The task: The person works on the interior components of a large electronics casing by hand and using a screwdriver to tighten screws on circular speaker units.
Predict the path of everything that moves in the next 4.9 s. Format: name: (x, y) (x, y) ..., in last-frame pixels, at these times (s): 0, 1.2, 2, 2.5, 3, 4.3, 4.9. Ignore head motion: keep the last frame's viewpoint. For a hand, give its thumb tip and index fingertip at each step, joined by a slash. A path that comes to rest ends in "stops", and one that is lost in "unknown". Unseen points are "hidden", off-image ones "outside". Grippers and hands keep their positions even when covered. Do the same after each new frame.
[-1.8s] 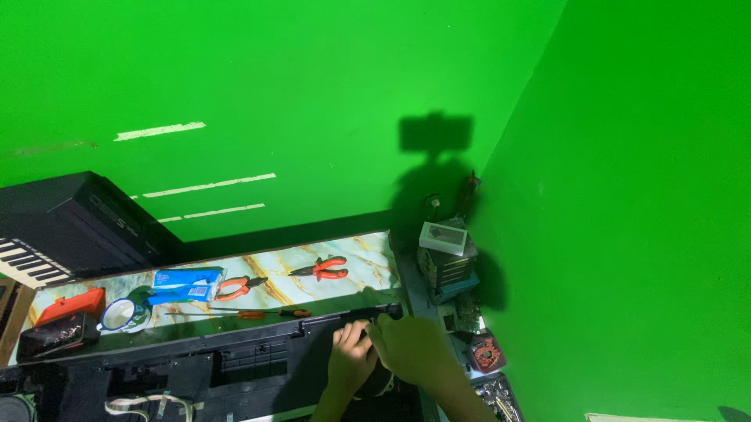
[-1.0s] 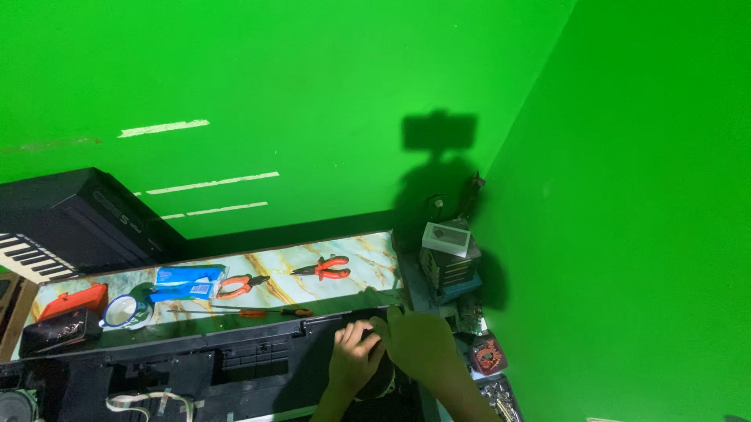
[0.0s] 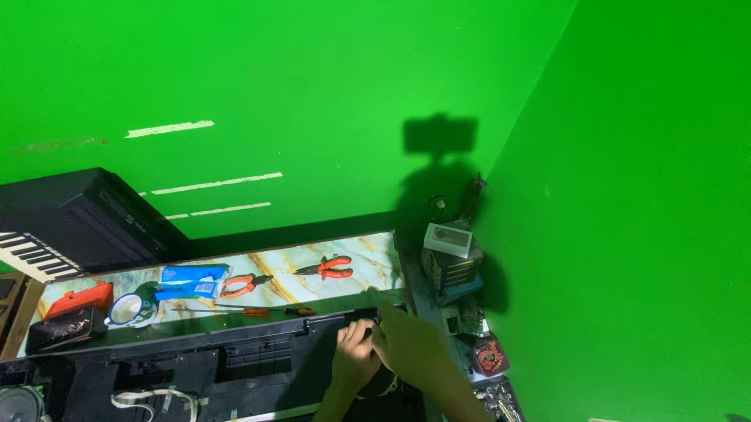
right hand: (375, 341)/(380, 325) (386, 338)/(388, 314) (383, 350)/(385, 323) (381, 340)/(385, 324) (386, 339)/(390, 325) (377, 353)/(383, 349) (383, 340)/(394, 317)

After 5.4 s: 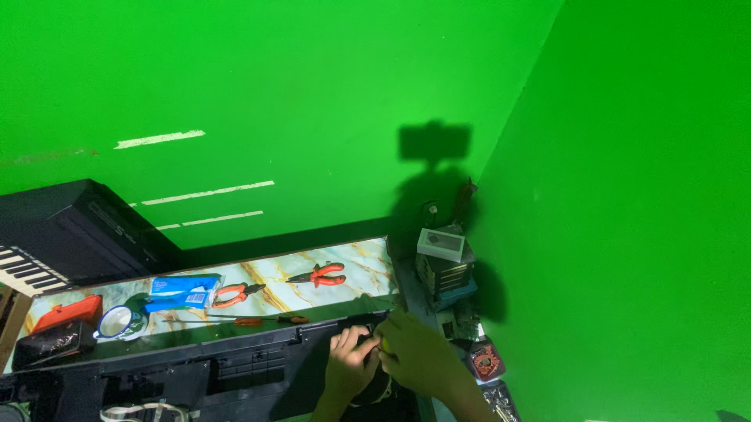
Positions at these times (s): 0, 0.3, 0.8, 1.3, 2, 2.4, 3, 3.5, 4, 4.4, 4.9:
right hand: (382, 357)/(381, 342) (372, 343)/(379, 334) (376, 350)/(381, 326) (375, 346)/(382, 335) (382, 353)/(376, 335) (376, 359)/(378, 341) (378, 353)/(382, 348) (374, 354)/(389, 344) (378, 355)/(376, 332) (374, 347)/(385, 336) (376, 356)/(370, 328)

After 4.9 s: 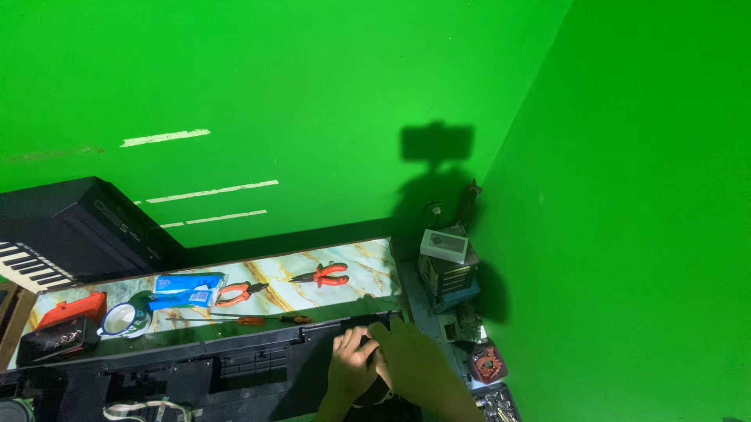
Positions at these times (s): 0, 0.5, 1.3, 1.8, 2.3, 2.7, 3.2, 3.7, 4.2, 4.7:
red and yellow screwdriver: hidden hidden hidden hidden (369, 346) (373, 346) (379, 347) (385, 348) hidden hidden
left hand: (375, 354)/(379, 342) (381, 353)/(378, 344) (378, 354)/(377, 345) (372, 343)/(370, 334) (379, 344)/(376, 334) (387, 349)/(379, 332) (390, 352)/(379, 339) (392, 357)/(383, 338) (390, 353)/(386, 333) (387, 352)/(384, 329)
right hand: (379, 359)/(373, 331) (384, 348)/(385, 331) (373, 343)/(378, 334) (369, 349)/(377, 344) (363, 355)/(373, 346) (376, 356)/(380, 346) (380, 343)/(389, 334) (378, 354)/(385, 345) (370, 343)/(382, 345) (384, 362)/(385, 341)

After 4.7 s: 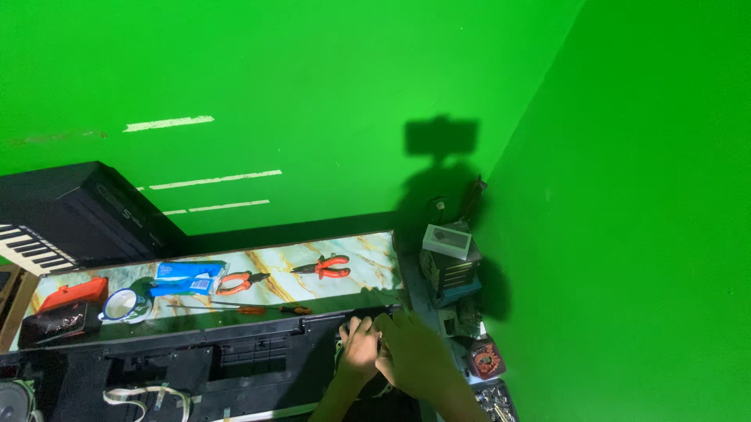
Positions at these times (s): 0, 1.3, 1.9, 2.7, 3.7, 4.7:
left hand: (386, 345)/(384, 322) (391, 347)/(385, 328) (360, 343)/(374, 324) (392, 342)/(381, 321) (385, 352)/(382, 330) (394, 343)/(385, 326)
right hand: (383, 357)/(384, 336) (376, 335)/(386, 326) (349, 355)/(360, 343) (381, 338)/(388, 325) (376, 363)/(377, 346) (369, 340)/(370, 331)

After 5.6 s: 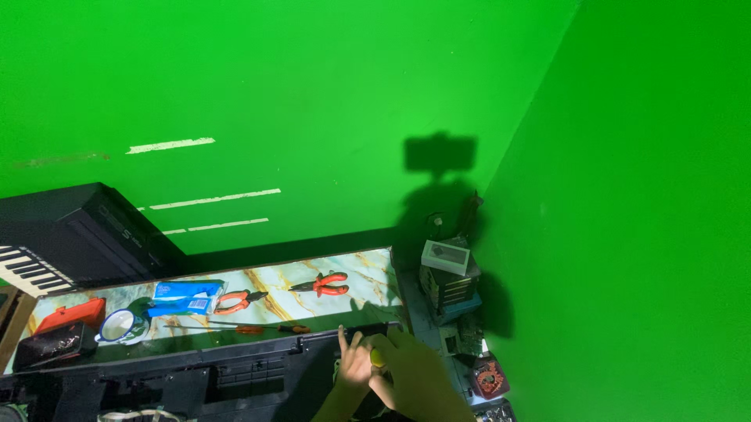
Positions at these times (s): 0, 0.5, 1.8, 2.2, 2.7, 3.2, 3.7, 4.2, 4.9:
red and yellow screwdriver: (377, 358) (390, 374) (369, 391) (368, 389) (366, 397) stops
left hand: (386, 359)/(383, 344) (380, 369)/(370, 364) (363, 414)/(365, 413) (366, 411)/(367, 411) (365, 411)/(366, 410) (364, 410)/(365, 411) outside outside outside
right hand: (378, 376)/(374, 352) (382, 387)/(387, 356) (361, 399)/(362, 390) (358, 390)/(368, 368) (371, 409)/(377, 387) outside/(367, 403) outside outside outside

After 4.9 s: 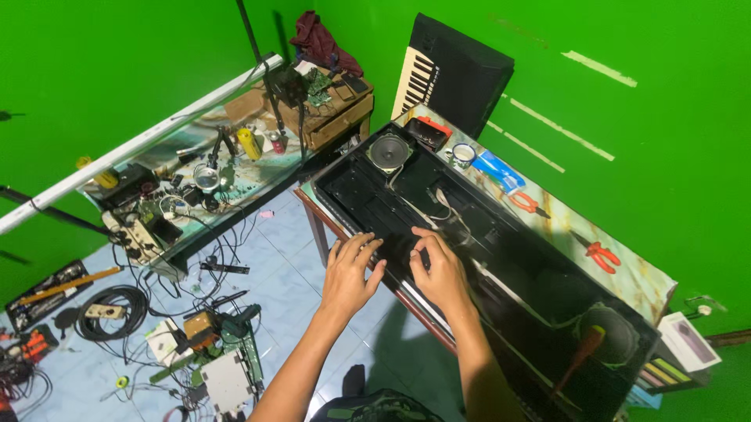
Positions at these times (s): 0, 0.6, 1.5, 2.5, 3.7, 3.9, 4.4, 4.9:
left hand: (383, 263)/(379, 242) (357, 185)/(355, 165) (392, 121)/(395, 107) (421, 104)/(425, 96) (420, 123)/(424, 119) (416, 119)/(420, 115) (391, 124)/(396, 117) (377, 139)/(381, 134)
right hand: (414, 253)/(418, 248) (389, 188)/(394, 184) (411, 124)/(415, 120) (430, 164)/(437, 145) (423, 139)/(432, 134) (420, 130)/(428, 127) (410, 180)/(416, 165) (395, 180)/(401, 173)

